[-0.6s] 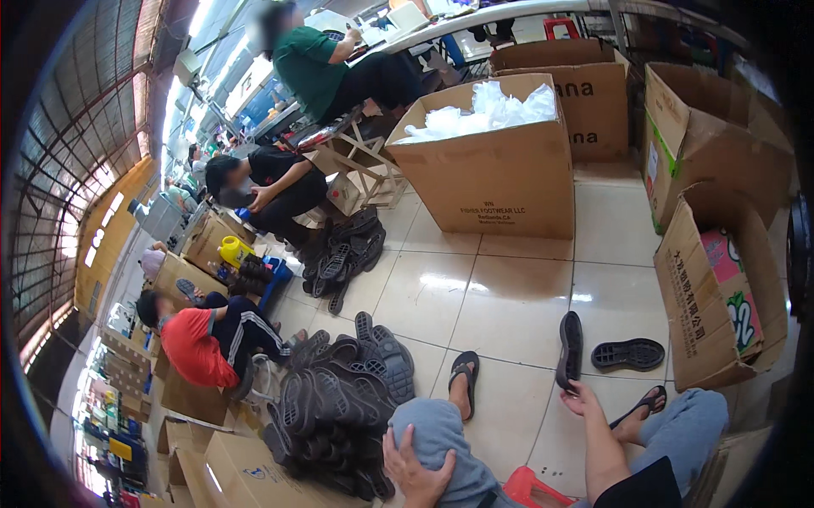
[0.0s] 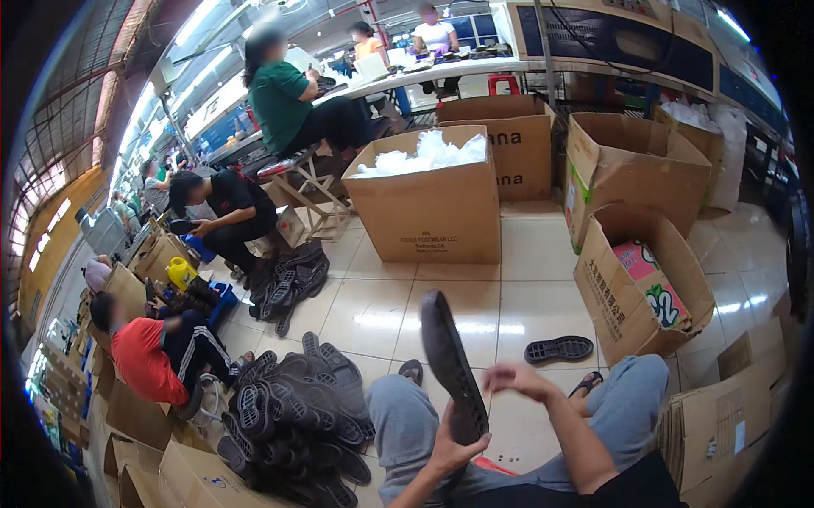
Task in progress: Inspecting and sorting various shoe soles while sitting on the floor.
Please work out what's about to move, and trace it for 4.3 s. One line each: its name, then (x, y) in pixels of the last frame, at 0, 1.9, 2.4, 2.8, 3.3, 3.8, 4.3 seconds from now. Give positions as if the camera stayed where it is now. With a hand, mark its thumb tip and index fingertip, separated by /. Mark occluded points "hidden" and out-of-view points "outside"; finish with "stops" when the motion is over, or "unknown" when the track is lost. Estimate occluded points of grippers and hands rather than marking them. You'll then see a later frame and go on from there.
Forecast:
black rubber shoe sole: (560, 349) (560, 349) (518, 341) (457, 360) (465, 402) (355, 406) hidden
left hand: (488, 433)/(460, 391) (282, 450)/(269, 447) (427, 365)/(399, 341) (476, 417)/(448, 382) (442, 430)/(438, 389) (302, 443)/(315, 434) (344, 413)/(312, 399)
right hand: (493, 385)/(483, 379) (544, 357)/(543, 368) (510, 352)/(507, 362) (490, 353)/(481, 346) (501, 360)/(490, 366) (503, 350)/(492, 335) (510, 349)/(513, 341)

